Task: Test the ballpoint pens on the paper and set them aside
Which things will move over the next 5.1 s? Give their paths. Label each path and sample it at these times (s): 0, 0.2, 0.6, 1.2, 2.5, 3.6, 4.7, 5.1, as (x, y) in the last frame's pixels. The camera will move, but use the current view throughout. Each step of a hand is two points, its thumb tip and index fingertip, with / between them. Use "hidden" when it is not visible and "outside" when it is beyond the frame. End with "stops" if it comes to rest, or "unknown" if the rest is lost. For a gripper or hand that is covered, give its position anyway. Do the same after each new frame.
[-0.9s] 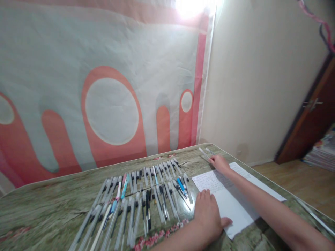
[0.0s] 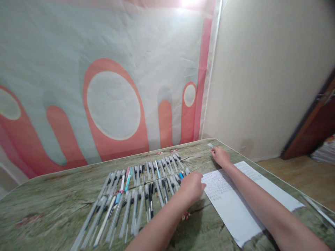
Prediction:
translucent ballpoint pen with black end: (188, 172) (188, 172) (188, 172) (188, 172) (188, 172) (188, 184) (178, 164) (176, 165)
white paper sheet with handwriting: (247, 199) (243, 203) stops
left hand: (206, 186)/(205, 182) (186, 174)/(188, 172) (183, 175)/(185, 173) (186, 175)/(186, 173) (182, 167)/(182, 167) (181, 167)/(181, 167) (178, 162)/(178, 159) (178, 162)/(178, 159)
right hand: (211, 152)/(212, 152) (199, 161)/(198, 161) (198, 164)/(196, 164) (193, 170)/(192, 170) (189, 171)/(191, 170) (190, 178)/(189, 175) (191, 183)/(196, 186) (193, 185)/(196, 189)

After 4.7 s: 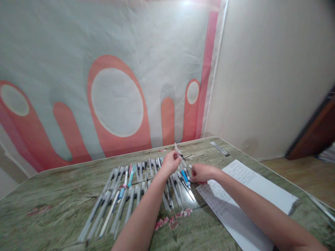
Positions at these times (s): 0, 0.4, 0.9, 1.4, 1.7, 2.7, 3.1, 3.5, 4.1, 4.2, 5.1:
translucent ballpoint pen with black end: (183, 158) (183, 159) (182, 159) (172, 151) (171, 151) (176, 153) (176, 153) (177, 155) (179, 157) (179, 157) (176, 154)
left hand: (180, 159)/(181, 156) (180, 159)/(181, 156) (179, 158)/(180, 156) (171, 149)/(171, 147) (170, 150)/(170, 148) (174, 151)/(174, 152) (174, 151)/(174, 151) (175, 153)/(176, 153) (178, 154)/(178, 153) stops
right hand: (194, 180)/(199, 183) (195, 182)/(198, 186) (194, 184)/(199, 186) (197, 173)/(196, 175) (197, 172)/(196, 172) (194, 164)/(197, 166) (196, 171)/(197, 171) (192, 156)/(190, 155) (190, 156)/(189, 155) stops

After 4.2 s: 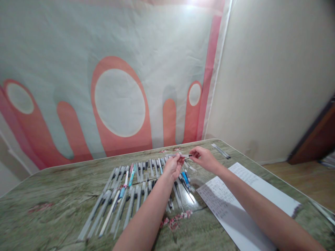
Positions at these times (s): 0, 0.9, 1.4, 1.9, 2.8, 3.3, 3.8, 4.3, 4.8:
white paper sheet with handwriting: (245, 204) (245, 204) (245, 204) (245, 204) (229, 210) stops
right hand: (191, 157)/(190, 155) (190, 156)/(191, 157) (189, 157)/(188, 156) (189, 156)/(190, 160) stops

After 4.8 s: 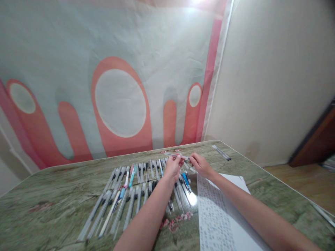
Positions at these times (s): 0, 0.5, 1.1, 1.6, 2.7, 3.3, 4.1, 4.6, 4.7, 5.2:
translucent ballpoint pen with black end: (178, 155) (183, 158) (208, 150) (219, 178) (231, 173) (231, 185) stops
white paper sheet with handwriting: (230, 213) (230, 213) (232, 212) (242, 207) (245, 197) (242, 194) (243, 196) stops
left hand: (181, 155)/(179, 155) (183, 155)/(183, 155) (234, 234)/(218, 212) (230, 224)/(222, 193) (233, 231)/(213, 193) (233, 226)/(213, 192) unknown
right hand: (191, 159)/(191, 162) (191, 159)/(190, 161) (206, 148)/(200, 147) (218, 180)/(212, 172) (224, 172)/(222, 172) (220, 189)/(222, 191) (221, 189)/(225, 192) stops

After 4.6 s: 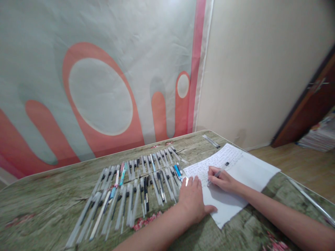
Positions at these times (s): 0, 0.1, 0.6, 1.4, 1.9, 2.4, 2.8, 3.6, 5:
translucent ballpoint pen with black end: (218, 173) (218, 173) (218, 174) (218, 174) (218, 173) (218, 173) (218, 173) (218, 173) (205, 161)
right hand: (209, 177)/(213, 180) (209, 176)/(212, 180) (209, 178)/(213, 180) (209, 177)/(212, 180) (209, 177)/(212, 180) (209, 177)/(212, 180) (210, 177)/(213, 180) (210, 177)/(213, 179) (199, 161)/(196, 162)

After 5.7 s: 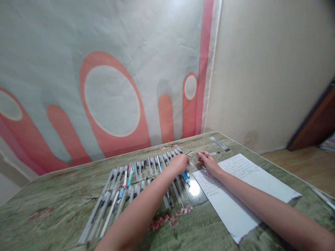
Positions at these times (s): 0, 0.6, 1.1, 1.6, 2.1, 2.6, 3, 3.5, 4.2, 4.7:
translucent ballpoint pen with black end: (209, 155) (209, 154) (209, 154) (210, 154) (209, 155) (209, 157) (209, 159) (201, 171) stops
small clear pen cap: (191, 163) (191, 163) (191, 161) (191, 160) (191, 159) (185, 156) (184, 155) (187, 157) stops
left hand: (188, 165)/(189, 164) (191, 167)/(189, 166) (192, 163)/(190, 163) (192, 167)/(191, 168) (191, 157)/(190, 158) (184, 155)/(185, 155) stops
right hand: (199, 153)/(198, 155) (200, 153)/(199, 155) (200, 153)/(199, 155) (200, 153)/(199, 155) (199, 154)/(198, 156) (199, 155)/(198, 156) (199, 157)/(197, 156) (196, 169)/(192, 163) stops

